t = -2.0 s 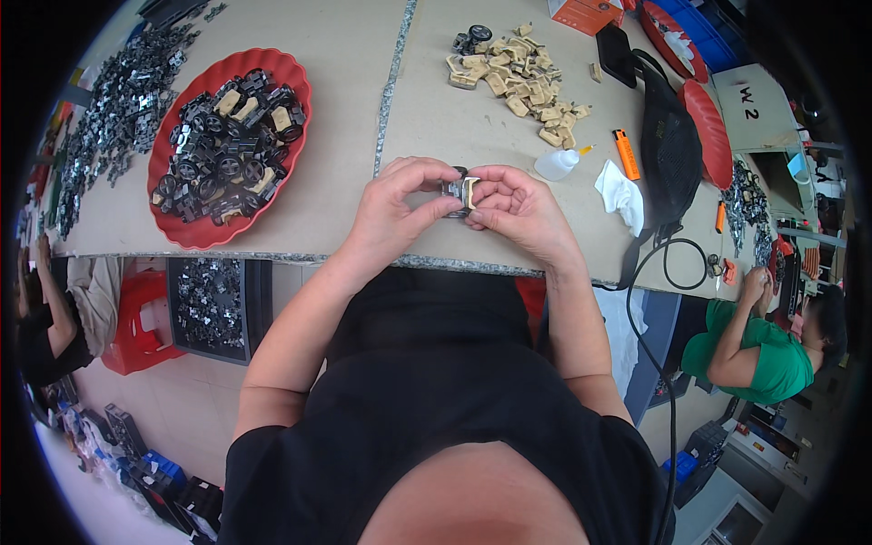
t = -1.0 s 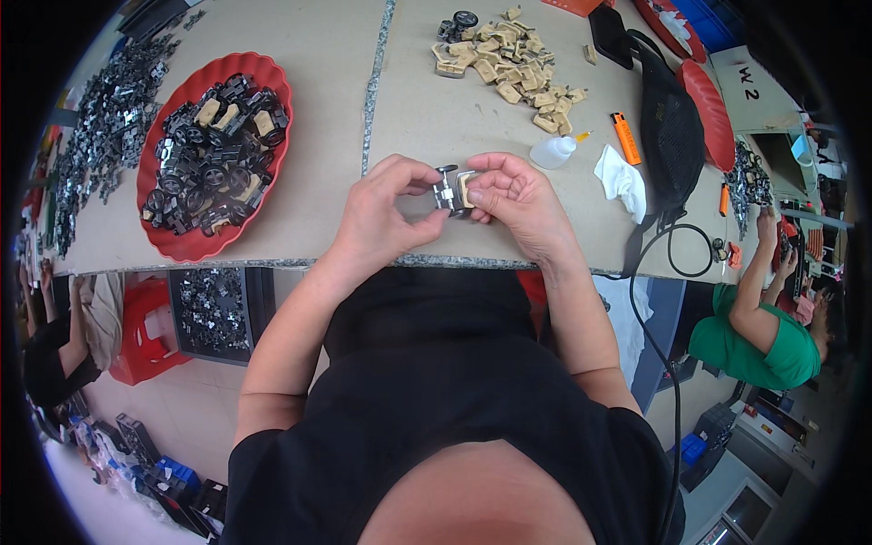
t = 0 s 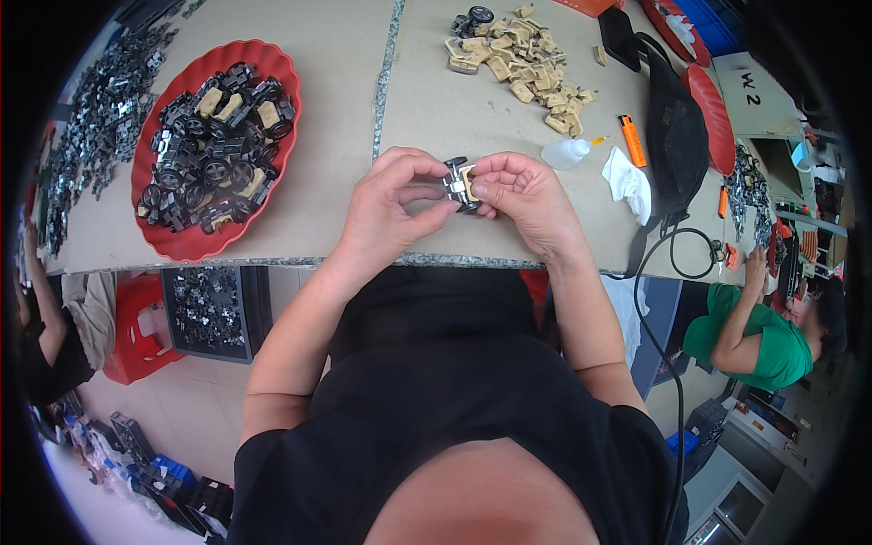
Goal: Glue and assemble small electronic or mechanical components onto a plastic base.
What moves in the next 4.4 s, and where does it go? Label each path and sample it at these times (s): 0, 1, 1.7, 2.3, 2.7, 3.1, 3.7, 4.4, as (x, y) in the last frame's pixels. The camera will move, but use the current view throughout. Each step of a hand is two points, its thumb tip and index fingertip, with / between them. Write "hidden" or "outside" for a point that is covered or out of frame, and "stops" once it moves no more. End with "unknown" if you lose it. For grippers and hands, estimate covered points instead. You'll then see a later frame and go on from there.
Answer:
black and silver wheeled chassis: (458, 187) (455, 190) (451, 197) (445, 220) (438, 215) (443, 208) (450, 216) (456, 190)
tan plastic component: (467, 183) (463, 186) (459, 192) (455, 213) (446, 207) (448, 199) (452, 188) (456, 176)
left hand: (451, 206)/(447, 170) (449, 204)/(446, 174) (447, 210)/(446, 180) (456, 245)/(460, 198) (452, 240)/(439, 199) (451, 230)/(444, 193) (446, 225)/(448, 207) (428, 201)/(447, 186)
right hand: (477, 186)/(472, 172) (472, 189)/(470, 170) (470, 194)/(460, 178) (468, 210)/(461, 194) (467, 219)/(454, 201) (463, 234)/(459, 200) (470, 234)/(468, 210) (473, 203)/(471, 166)

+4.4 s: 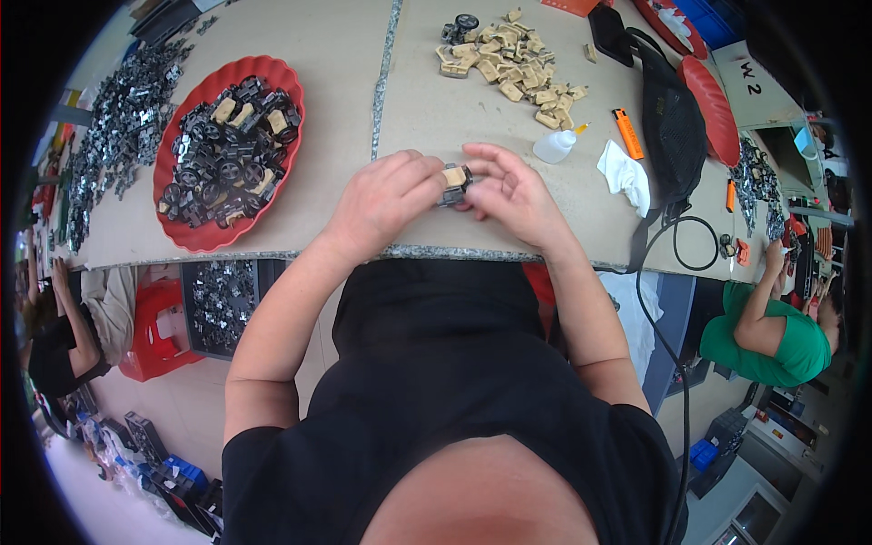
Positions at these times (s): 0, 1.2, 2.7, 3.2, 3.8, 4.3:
black and silver wheeled chassis: (454, 189) (453, 178) (390, 155) (199, 160) stops
tan plastic component: (454, 176) (455, 188) (399, 162) (201, 153) stops
white glue bottle with yellow nozzle: (553, 146) (553, 146) (553, 146) (553, 146) (550, 148) (535, 161)
left hand: (423, 198)/(438, 182) (451, 196)/(450, 158) (395, 171)/(380, 136) (178, 147)/(169, 130) (434, 57)/(428, 52) (435, 120)/(441, 126)
right hand: (465, 197)/(463, 164) (462, 192)/(460, 162) (473, 174)/(474, 137) (481, 182)/(475, 164) (551, 160)/(575, 138) (534, 167)/(536, 139)

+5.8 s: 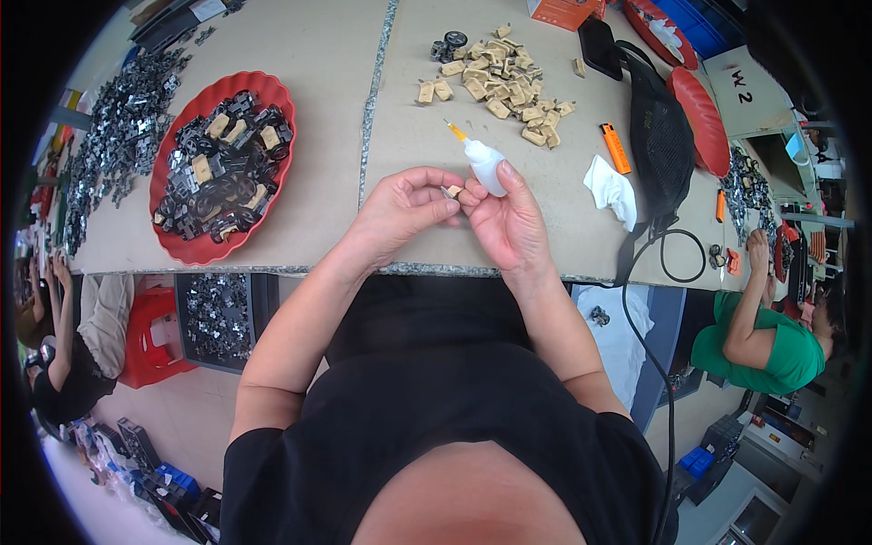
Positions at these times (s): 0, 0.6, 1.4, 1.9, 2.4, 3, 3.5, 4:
white glue bottle with yellow nozzle: (488, 168) (527, 184) (519, 194) stops
tan plastic component: (454, 192) (445, 182) (443, 184) stops
left hand: (457, 198)/(462, 186) (437, 188)/(446, 168) (434, 187)/(444, 169) (436, 189)/(445, 169) (435, 188)/(443, 168) (435, 190)/(443, 171) (432, 188)/(439, 170) (428, 187)/(434, 168)
right hand: (504, 165)/(484, 154) (532, 180)/(525, 167) (516, 195)/(519, 177) (509, 195)/(517, 182) (503, 198)/(515, 184) (497, 204)/(515, 187) (496, 203)/(516, 187) (509, 199)/(525, 182)

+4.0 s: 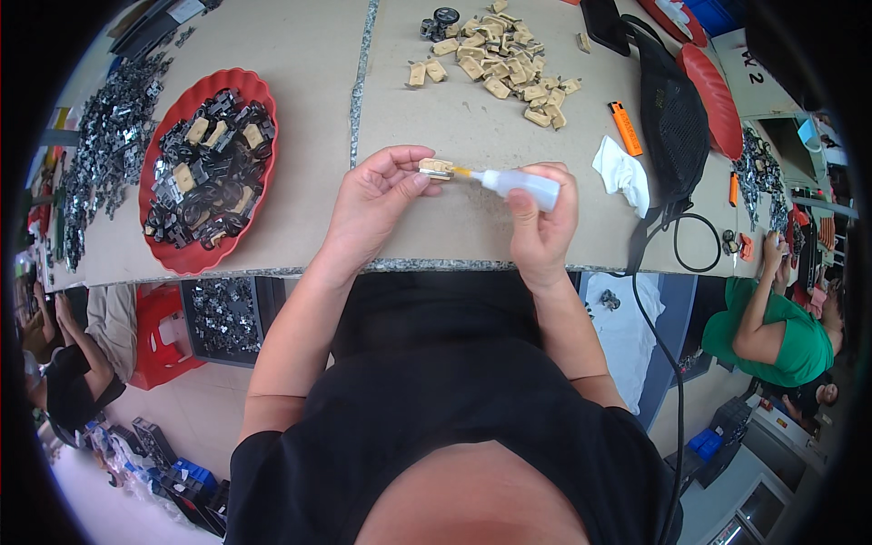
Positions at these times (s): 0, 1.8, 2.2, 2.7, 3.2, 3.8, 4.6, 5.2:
white glue bottle with yellow nozzle: (525, 188) (577, 150) stops
tan plastic component: (436, 168) (543, 185) (537, 182) (525, 179) (508, 172) (494, 170) (470, 157) (492, 148)
black and silver wheeled chassis: (440, 23) (440, 23) (438, 23) (440, 73) (439, 95) (437, 126) (442, 202) (464, 212)
left hand: (426, 176)/(431, 155) (498, 137)/(508, 117) (435, 10)/(426, 1) (391, 56)/(384, 52) (434, 75)/(439, 62) (426, 117)/(424, 101) (426, 190)/(433, 182) (459, 232)/(454, 187)
right hand: (513, 187)/(530, 169) (568, 191)/(528, 170) (563, 186)/(530, 171) (552, 182)/(518, 168) (527, 178)/(507, 162) (515, 173)/(495, 159) (491, 161)/(475, 143) (512, 155)/(494, 136)

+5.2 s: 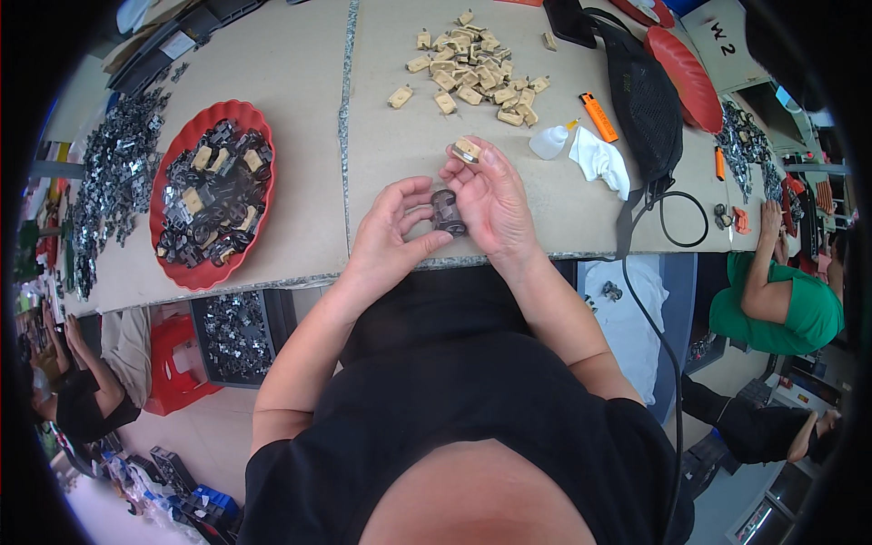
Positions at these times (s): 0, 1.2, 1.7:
tan plastic component: (466, 150) (450, 197) (451, 194)
right hand: (484, 153)/(467, 140) (464, 207)/(455, 177) (465, 200)/(453, 175)

